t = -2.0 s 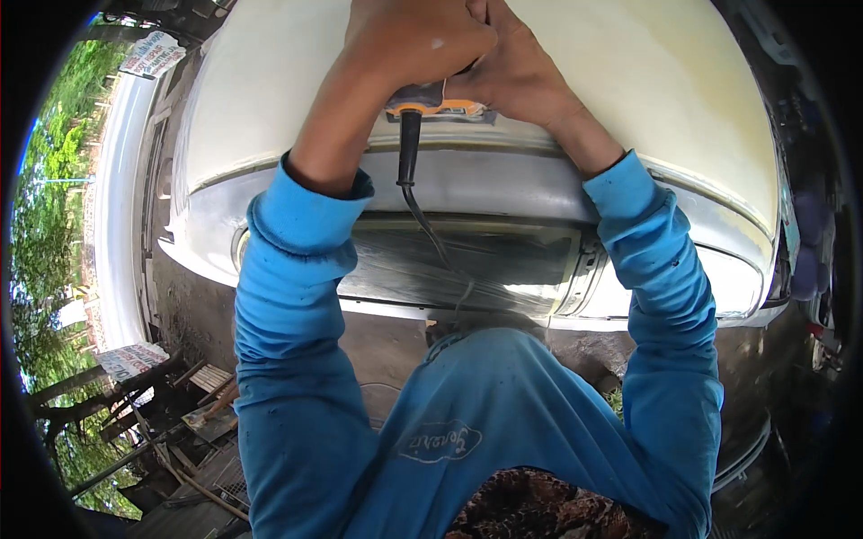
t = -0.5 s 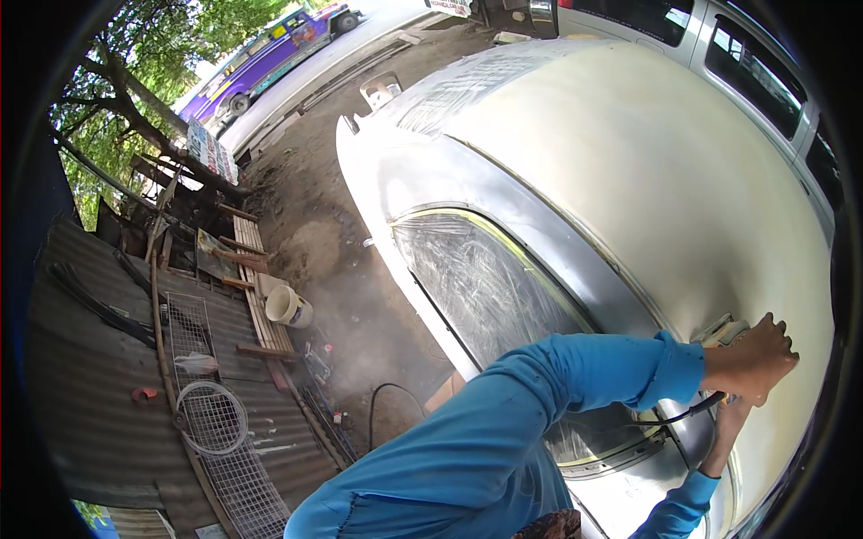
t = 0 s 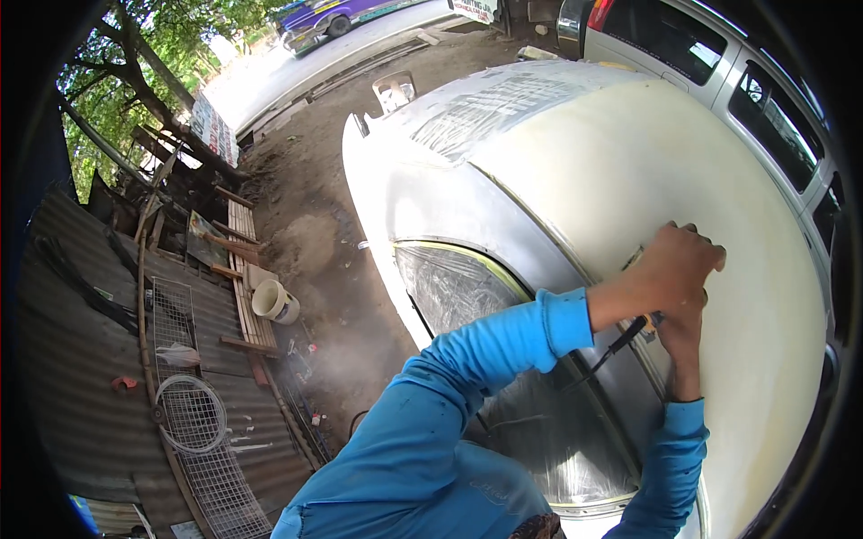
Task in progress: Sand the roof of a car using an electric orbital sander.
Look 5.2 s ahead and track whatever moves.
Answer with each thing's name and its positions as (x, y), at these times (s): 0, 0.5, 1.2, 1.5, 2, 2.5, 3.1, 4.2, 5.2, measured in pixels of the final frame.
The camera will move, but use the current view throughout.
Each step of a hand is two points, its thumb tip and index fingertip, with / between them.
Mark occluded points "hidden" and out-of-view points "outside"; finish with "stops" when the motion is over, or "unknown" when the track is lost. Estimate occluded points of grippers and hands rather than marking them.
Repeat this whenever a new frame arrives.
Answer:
orange and grey electric orbital sander: (647, 313) (553, 206) (677, 336) (704, 372) (652, 240) (627, 173) (643, 140) (622, 153) (645, 152)
left hand: (692, 289)/(710, 269) (592, 166)/(600, 144) (727, 362)/(740, 341) (732, 413)/(742, 403) (696, 245)/(706, 229) (666, 134)/(667, 121) (677, 104)/(675, 103) (655, 125)/(656, 117) (667, 130)/(664, 125)
right hand: (651, 300)/(664, 272) (547, 201)/(559, 172) (683, 365)/(692, 339) (703, 404)/(725, 383) (672, 266)/(679, 240) (622, 168)/(624, 140) (639, 124)/(637, 110) (610, 152)/(617, 130) (698, 372)/(728, 337)

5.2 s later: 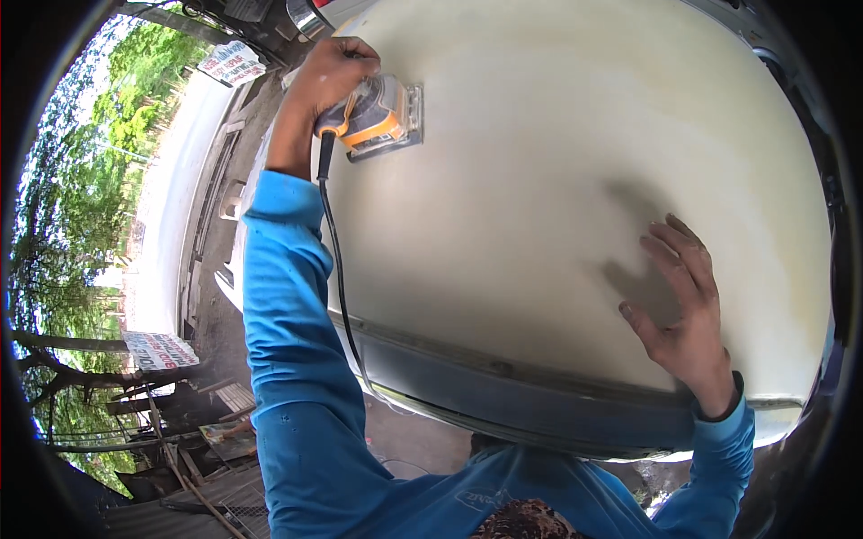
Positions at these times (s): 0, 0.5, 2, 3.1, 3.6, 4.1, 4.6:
orange and grey electric orbital sander: (378, 115) (375, 82) (349, 208) (350, 115) (357, 241) (366, 241) (355, 249)
left hand: (372, 69)/(372, 64) (367, 33)/(366, 36) (332, 170)/(329, 165) (344, 69)/(343, 71) (344, 204)/(336, 197) (351, 203)/(346, 193) (335, 218)/(330, 214)
right hand: (630, 309)/(641, 244) (583, 365)/(596, 311) (610, 316)/(617, 267) (616, 320)/(619, 268) (614, 302)/(621, 254) (598, 316)/(607, 268) (606, 303)/(616, 257)

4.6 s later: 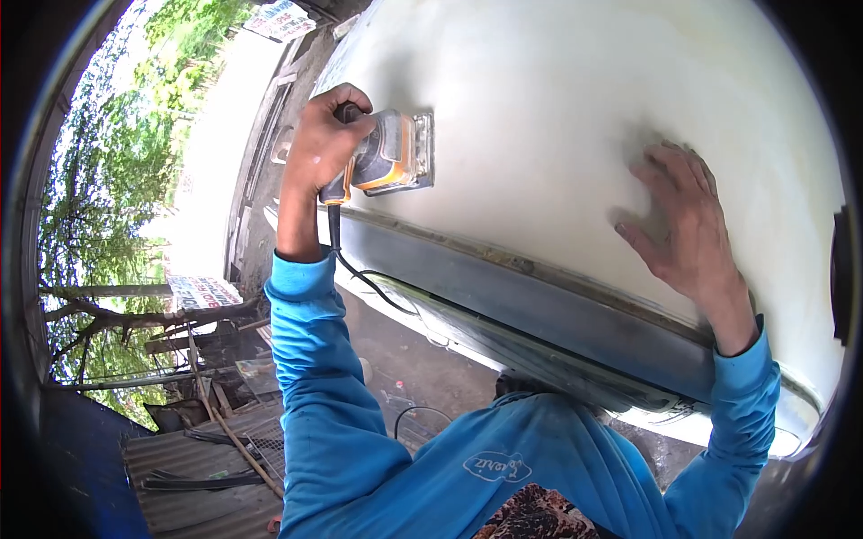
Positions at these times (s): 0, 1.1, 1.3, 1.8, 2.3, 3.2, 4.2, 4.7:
orange and grey electric orbital sander: (384, 151) (397, 153) (399, 155) (440, 108) (448, 28) outside (417, 121) (429, 86)
left hand: (366, 122)/(362, 118) (379, 113)/(375, 111) (378, 119)/(373, 116) (429, 65)/(425, 58) outside outside (407, 86)/(403, 79) (421, 50)/(419, 45)
right hand: (633, 222)/(642, 171) (626, 226)/(637, 173) (630, 212)/(641, 159) (627, 215)/(639, 163) (627, 225)/(638, 171) (620, 245)/(632, 194) (615, 220)/(627, 168) (611, 219)/(627, 169)

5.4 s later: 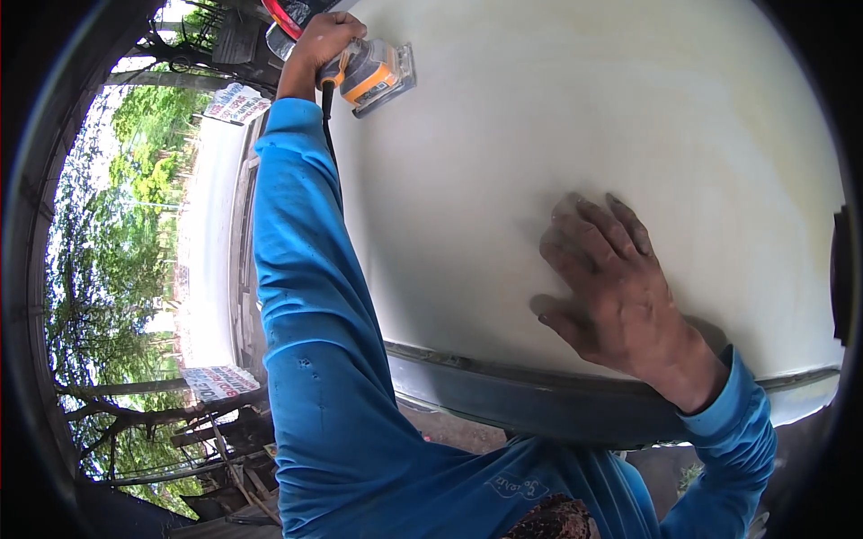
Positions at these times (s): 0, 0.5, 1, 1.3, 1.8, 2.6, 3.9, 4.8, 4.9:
orange and grey electric orbital sander: (371, 74) (372, 84) (390, 78) (403, 79) (317, 151) (393, 99) (277, 232) (310, 199) (318, 196)
left hand: (360, 31)/(359, 33) (358, 36)/(355, 38) (377, 24)/(375, 26) (391, 26)/(388, 25) (296, 112)/(296, 111) (381, 51)/(378, 47) (252, 210)/(256, 210) (289, 162)/(290, 157) (296, 156)/(297, 148)
right hand: (558, 307)/(557, 247) (583, 268)/(587, 207) (579, 269)/(584, 204) (562, 289)/(565, 228) (560, 293)/(565, 233) (557, 295)/(562, 239) (558, 292)/(561, 236) (516, 352)/(521, 301) (511, 364)/(515, 313)

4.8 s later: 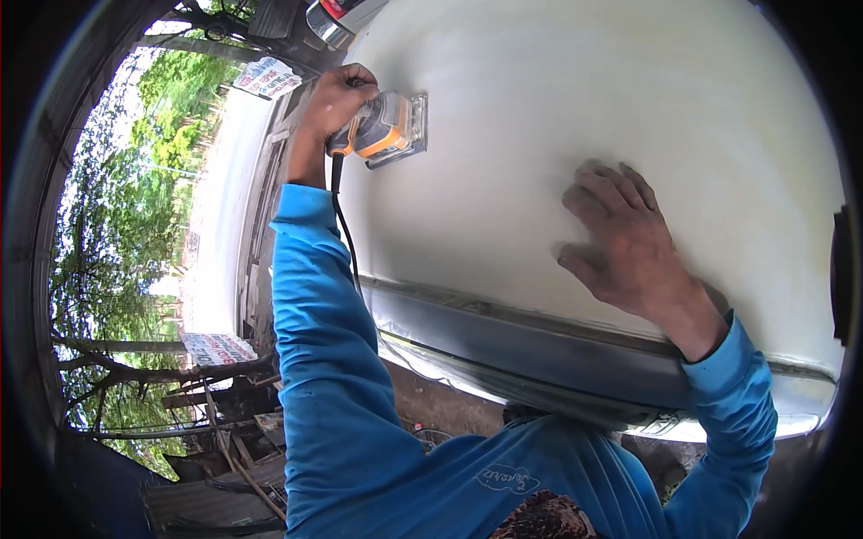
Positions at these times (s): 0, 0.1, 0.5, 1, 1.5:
orange and grey electric orbital sander: (384, 127) (398, 120) (493, 92) (477, 78) (525, 71)
left hand: (374, 90)/(372, 89) (387, 82)/(386, 78) (496, 47)/(488, 37) (478, 34)/(474, 31) (532, 24)/(522, 21)
right hand: (572, 250)/(579, 201) (569, 257)/(577, 207) (578, 253)/(588, 204) (580, 262)/(590, 217) (585, 258)/(588, 207)

